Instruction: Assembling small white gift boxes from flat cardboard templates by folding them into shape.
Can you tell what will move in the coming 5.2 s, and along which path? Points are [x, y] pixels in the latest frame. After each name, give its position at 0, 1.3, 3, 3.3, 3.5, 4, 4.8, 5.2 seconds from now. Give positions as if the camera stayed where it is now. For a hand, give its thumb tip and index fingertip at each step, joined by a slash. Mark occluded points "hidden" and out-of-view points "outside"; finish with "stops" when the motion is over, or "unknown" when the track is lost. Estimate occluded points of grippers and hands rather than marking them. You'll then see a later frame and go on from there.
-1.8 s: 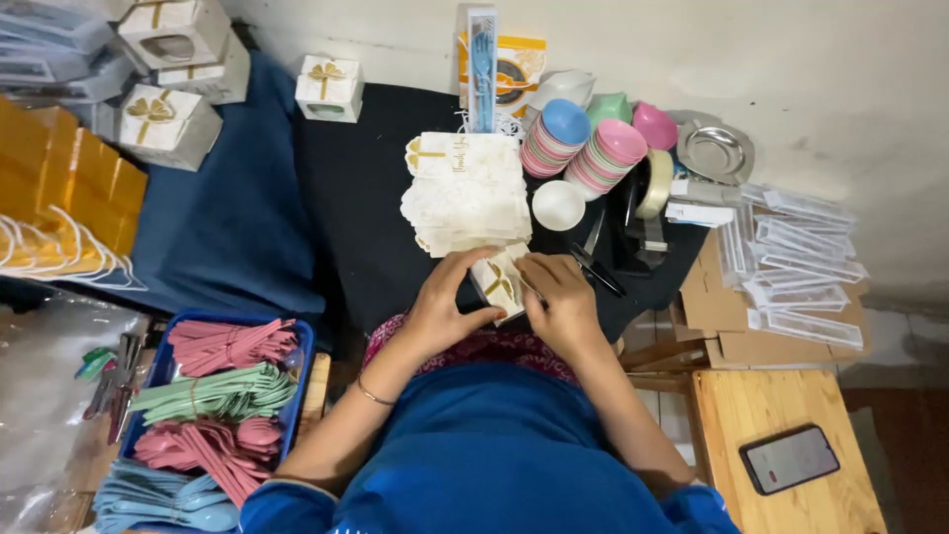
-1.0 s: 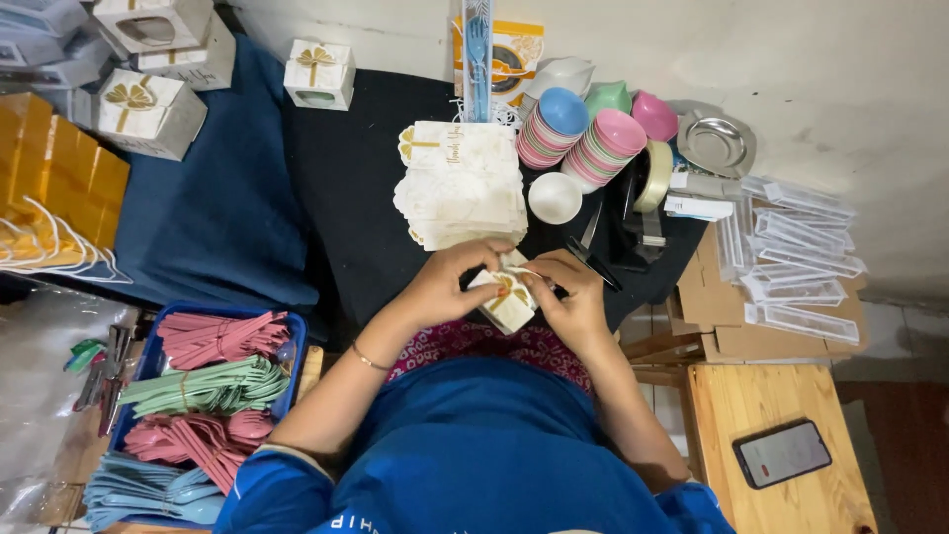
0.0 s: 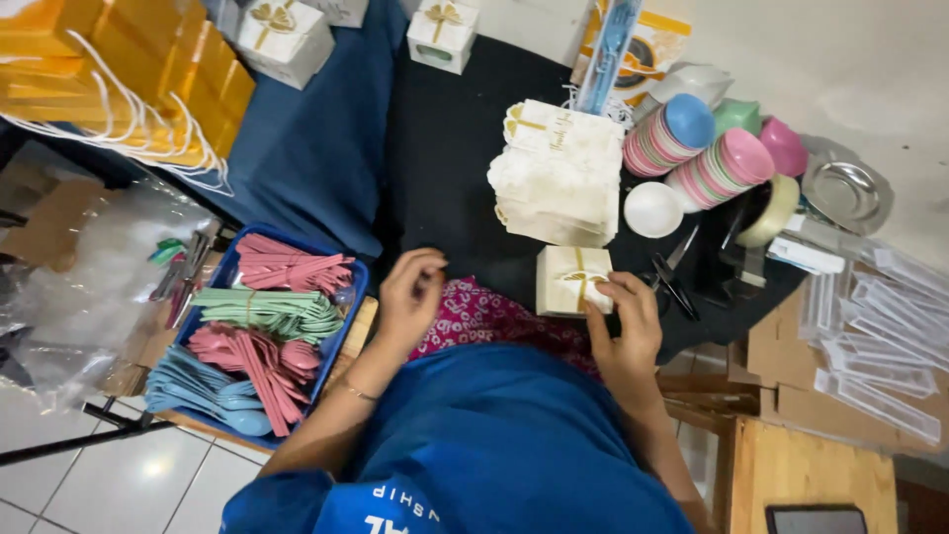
right hand: [593, 298]/[599, 284] [576, 303]/[590, 287] [574, 295]/[589, 280] [573, 300]/[586, 284] [573, 300]/[586, 283] [580, 297]/[593, 281] [587, 298]/[613, 276] [594, 289]/[607, 271]

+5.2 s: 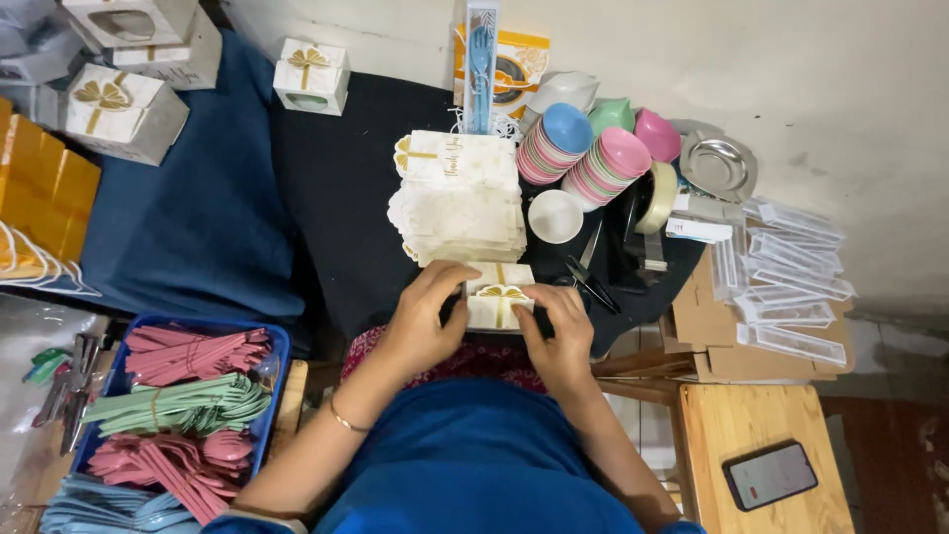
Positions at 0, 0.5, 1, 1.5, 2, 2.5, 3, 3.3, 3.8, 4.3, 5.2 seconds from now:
left hand: [465, 300]/[481, 273] [479, 305]/[486, 287] [483, 296]/[493, 287] [491, 291]/[504, 290] [489, 293]/[499, 297] [497, 297]/[495, 301] [496, 293]/[496, 297] [494, 290]/[498, 295] [491, 285]/[492, 293] [481, 283]/[481, 289] [483, 289]/[482, 294]
right hand: [517, 305]/[524, 287] [524, 308]/[523, 303] [505, 287]/[490, 275] [506, 291]/[489, 280] [498, 284]/[489, 278] [499, 279]/[487, 271] [501, 282]/[487, 275] [507, 277]/[493, 272] [506, 279]/[497, 274] [512, 280]/[504, 271] [494, 296]/[496, 297]

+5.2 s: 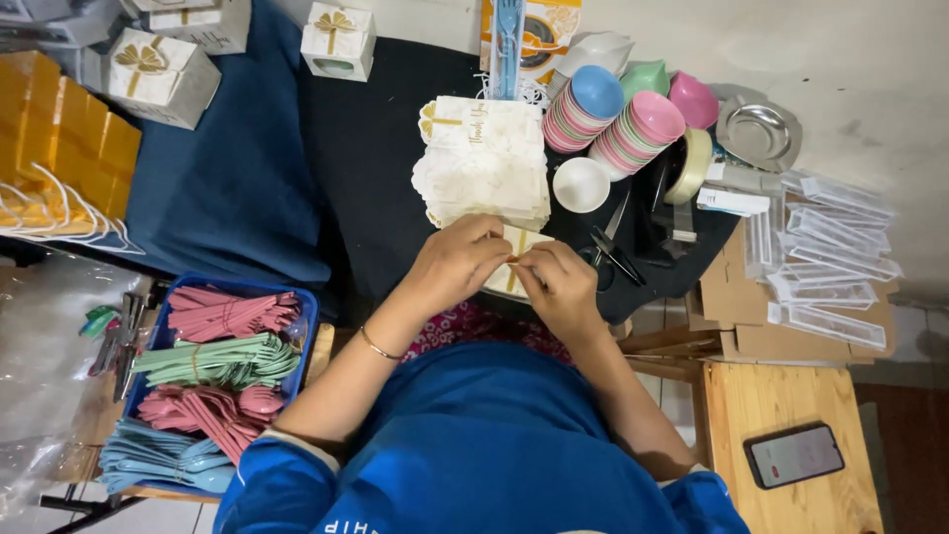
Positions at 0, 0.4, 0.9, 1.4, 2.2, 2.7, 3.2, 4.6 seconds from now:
left hand: [507, 249]/[506, 255] [495, 252]/[500, 253] [498, 247]/[502, 245] [495, 249]/[500, 245] [489, 245]/[503, 235] [490, 244]/[500, 239] [495, 252]/[502, 243] [486, 293]/[465, 240]
right hand: [518, 259]/[520, 259] [511, 272]/[512, 264] [510, 270]/[510, 265] [518, 272]/[520, 269] [504, 254]/[508, 246] [510, 252]/[509, 254] [519, 260]/[520, 241] [515, 283]/[537, 233]

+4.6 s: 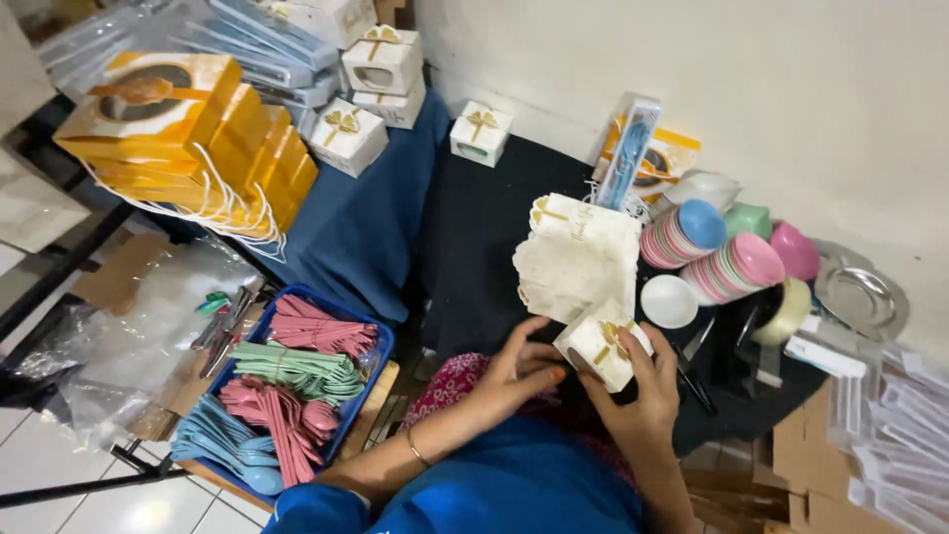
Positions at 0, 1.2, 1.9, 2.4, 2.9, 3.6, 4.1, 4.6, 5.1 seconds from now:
small white gift box with gold bow: [602, 346] [545, 133] [544, 139] [541, 141] [539, 138] [528, 143] stops
left hand: [558, 375]/[548, 321] [549, 155]/[514, 128] [535, 156]/[508, 141] [550, 170]/[540, 154] [555, 166]/[552, 137] [551, 177]/[537, 145] [520, 213]/[515, 192] [537, 294]/[512, 236] [567, 274]/[533, 213]
right hand: [587, 373]/[622, 333] [615, 331]/[618, 311] unknown

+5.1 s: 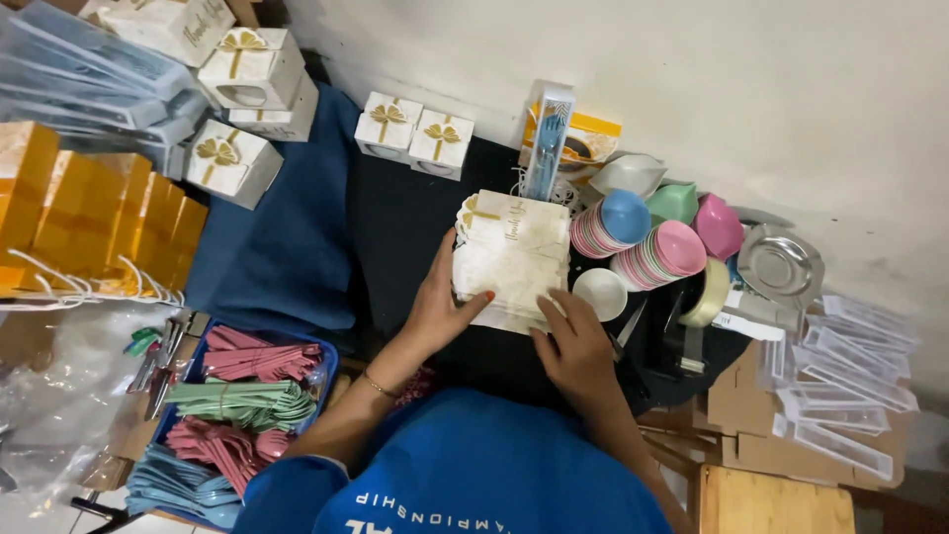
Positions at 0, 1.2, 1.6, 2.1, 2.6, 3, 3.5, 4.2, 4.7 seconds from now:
white cardboard gift box template: [510, 252] [510, 252] [510, 252] [510, 253] [516, 277] [520, 311] [528, 339] [520, 381] [521, 417]
left hand: [492, 292]/[452, 228] [507, 289]/[532, 211] [511, 276]/[527, 208] [523, 252]/[535, 211] [501, 228]/[505, 216] [481, 286]/[478, 251] [475, 316]/[501, 287] [468, 365]/[499, 320] [478, 366]/[508, 353]
right hand: [533, 325]/[540, 298] [521, 356]/[511, 349] [524, 355]/[515, 349] [523, 355]/[515, 348] [558, 343]/[550, 321] [584, 344]/[597, 307] [562, 346]/[609, 307] [561, 363]/[581, 341] [581, 379]/[579, 364]

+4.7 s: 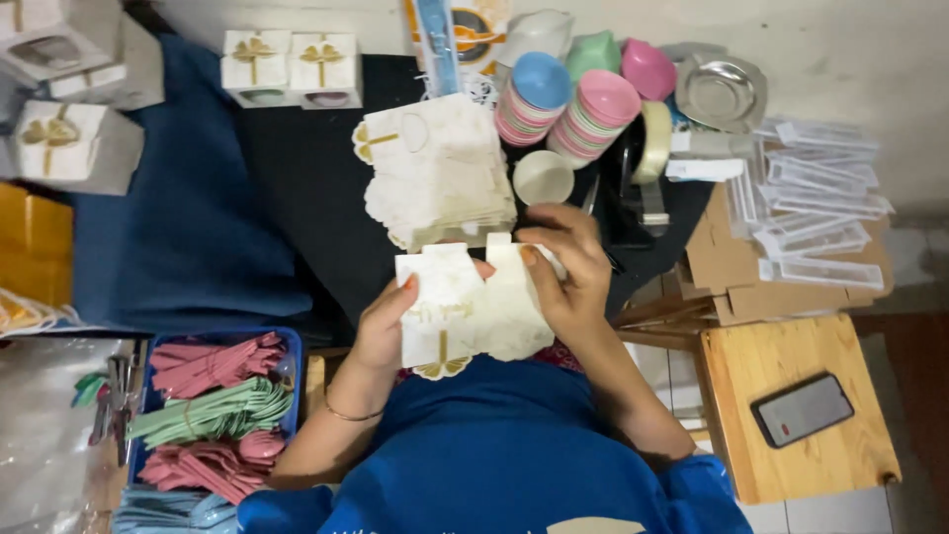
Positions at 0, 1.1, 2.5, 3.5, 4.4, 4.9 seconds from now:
white cardboard gift box template: [474, 307] [463, 343] [477, 294] [463, 321] [470, 293] [473, 329]
left hand: [419, 273]/[449, 252] [479, 356]/[485, 316] [432, 319]/[437, 291] [447, 328]/[465, 305] [459, 310]/[395, 229] [478, 378]/[357, 261]
right hand: [526, 246]/[520, 232] [514, 290]/[512, 291] [555, 276]/[585, 240] [451, 371]/[456, 338] [442, 362]/[447, 311] [516, 392]/[559, 250]

